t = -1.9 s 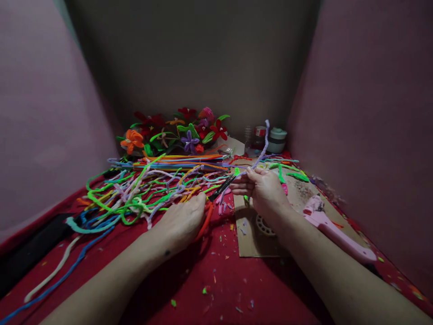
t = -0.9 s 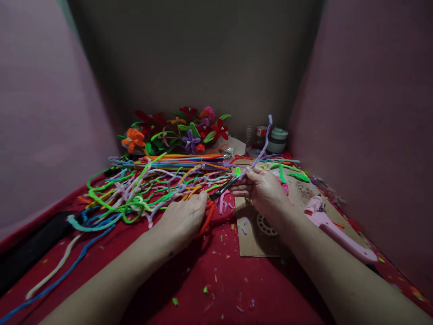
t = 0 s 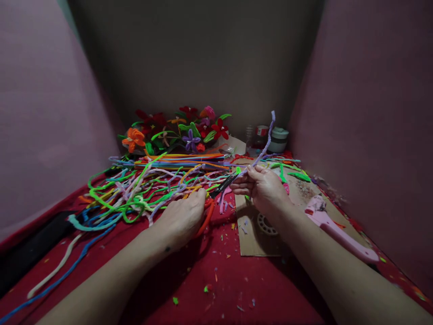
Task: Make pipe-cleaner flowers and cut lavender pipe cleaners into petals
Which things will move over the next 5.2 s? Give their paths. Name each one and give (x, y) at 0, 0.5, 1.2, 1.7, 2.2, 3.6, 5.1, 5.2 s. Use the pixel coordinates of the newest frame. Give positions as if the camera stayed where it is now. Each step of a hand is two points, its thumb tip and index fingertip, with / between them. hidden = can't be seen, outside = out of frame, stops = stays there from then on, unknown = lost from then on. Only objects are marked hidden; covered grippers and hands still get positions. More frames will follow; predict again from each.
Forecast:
scissors with red and yellow handles: (213, 196) (214, 196) (213, 197) (214, 198) (201, 197) (198, 230) stops
lavender pipe cleaner: (256, 162) (255, 162) (255, 161) (256, 161) (255, 162) (245, 178) (243, 184) (244, 186)
left hand: (202, 208)/(202, 207) (203, 208)/(203, 205) (202, 208)/(203, 203) (203, 209)/(204, 209) (199, 202)/(196, 204) (224, 222)/(208, 229) (213, 212)/(208, 218) (212, 213)/(212, 219)
right hand: (245, 169)/(248, 171) (245, 169)/(246, 172) (244, 169)/(244, 172) (244, 169)/(246, 172) (247, 167)/(248, 170) (250, 166)/(254, 166) (254, 163)/(249, 162) (256, 162)/(251, 161)

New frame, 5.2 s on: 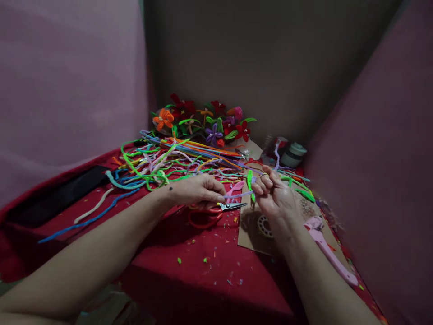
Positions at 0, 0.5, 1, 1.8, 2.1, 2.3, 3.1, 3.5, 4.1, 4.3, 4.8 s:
lavender pipe cleaner: (257, 188) (258, 177) (250, 176) (227, 187) (224, 183) (223, 180) (229, 173) (231, 178) (227, 188) (227, 189) (248, 178)
left hand: (227, 202)/(224, 207) (219, 181)/(223, 184) (229, 175)/(227, 174) (226, 174)/(220, 181) (225, 172)/(217, 179) (225, 172)/(218, 179) (231, 178)/(229, 183) (229, 178)/(221, 185) (229, 179)/(218, 184) (229, 180)/(215, 186) (209, 210)/(212, 205)
right hand: (272, 171)/(268, 168) (272, 170)/(271, 167) (254, 172)/(249, 170) (233, 188)/(226, 194) (226, 196)/(225, 194) (223, 198)/(224, 196) (233, 189)/(232, 190) (229, 192)/(228, 193) (226, 192)/(228, 197) (225, 194)/(227, 198) (243, 179)/(243, 183)

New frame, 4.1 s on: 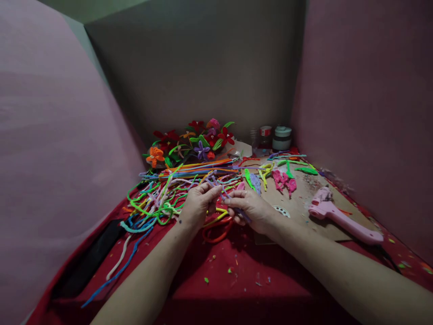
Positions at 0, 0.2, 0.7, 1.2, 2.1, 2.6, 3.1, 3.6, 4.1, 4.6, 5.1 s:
scissors with red and yellow handles: (220, 221) (220, 221) (224, 219) (216, 203) (217, 190) (220, 192) (223, 195) (226, 196) (227, 198) (225, 199) (230, 221)
lavender pipe cleaner: (224, 196) (224, 197) (238, 180) (249, 167) (244, 171) (244, 173) (243, 175) (241, 176) (240, 178) (237, 182) (242, 175)
left hand: (222, 187)/(215, 196) (223, 188)/(214, 199) (218, 222)/(220, 216) (213, 206)/(209, 208) (208, 199)/(210, 198) (208, 200)/(211, 200) (213, 203)/(215, 202) (214, 208)/(217, 206) (217, 208)/(220, 208) (217, 206)/(218, 206) (223, 225)/(222, 224)
right hand: (223, 201)/(228, 204) (223, 203)/(227, 205) (235, 183)/(237, 186) (247, 169)/(245, 172) (242, 175)/(244, 178) (241, 178)/(241, 179) (240, 179)/(240, 181) (239, 182)/(240, 185) (238, 186)/(239, 188) (234, 190)/(235, 191) (238, 179)/(236, 179)

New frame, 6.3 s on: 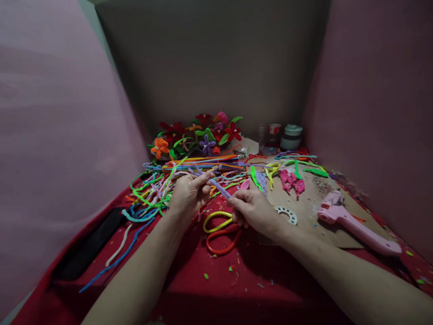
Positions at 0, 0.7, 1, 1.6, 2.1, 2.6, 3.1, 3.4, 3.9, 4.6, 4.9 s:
scissors with red and yellow handles: (225, 229) (225, 229) (225, 229) (225, 229) (225, 229) (225, 229) (225, 229) (225, 229) (225, 229) (223, 202) (223, 184)
lavender pipe cleaner: (216, 184) (220, 183) (221, 184) (222, 185) (223, 186) (229, 184) (231, 185) (230, 186) (233, 184) (250, 163) (251, 163)
left hand: (213, 173)/(214, 176) (226, 184)/(227, 185) (229, 191)/(228, 188) (230, 190)/(229, 188) (228, 185)/(226, 184) (231, 192)/(231, 192) (230, 193)/(232, 195) (228, 195)/(231, 197) (229, 193)/(228, 197) (223, 208)/(224, 200) (220, 192)/(226, 177)
right hand: (228, 200)/(233, 211) (230, 197)/(233, 211) (231, 196)/(229, 201) (232, 191)/(232, 198) (231, 193)/(233, 193) (233, 191)/(232, 196) (232, 191)/(235, 197) (231, 192)/(235, 197) (235, 190)/(238, 195) (250, 169)/(252, 175) (252, 169)/(253, 172)

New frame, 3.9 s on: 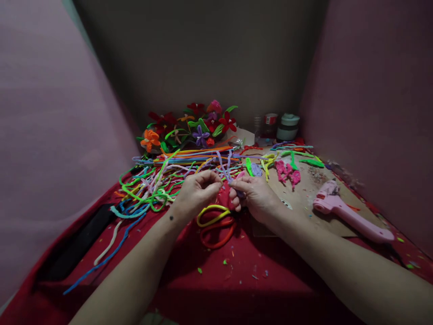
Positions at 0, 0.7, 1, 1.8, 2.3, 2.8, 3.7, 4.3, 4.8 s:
scissors with red and yellow handles: (221, 221) (217, 196) (216, 177) (224, 184) (224, 185) (223, 186) (216, 226) stops
lavender pipe cleaner: (227, 177) (245, 154) (247, 154) (246, 154) (245, 154) (244, 156) (234, 161) (207, 166) (209, 172)
left hand: (223, 186)/(223, 191) (217, 202)/(219, 194) (214, 186)/(220, 169) (214, 191)/(223, 175) (213, 193)/(223, 179) (212, 194)/(221, 180) (227, 197)/(231, 188) (218, 175)/(217, 178) (223, 177)/(221, 187)
right hand: (229, 183)/(233, 188) (245, 160)/(247, 166) (247, 160)/(249, 164) (243, 167)/(246, 167) (242, 169)/(245, 167) (242, 169)/(245, 167) (238, 169)/(239, 171) (225, 189)/(224, 194) (222, 190)/(225, 192)

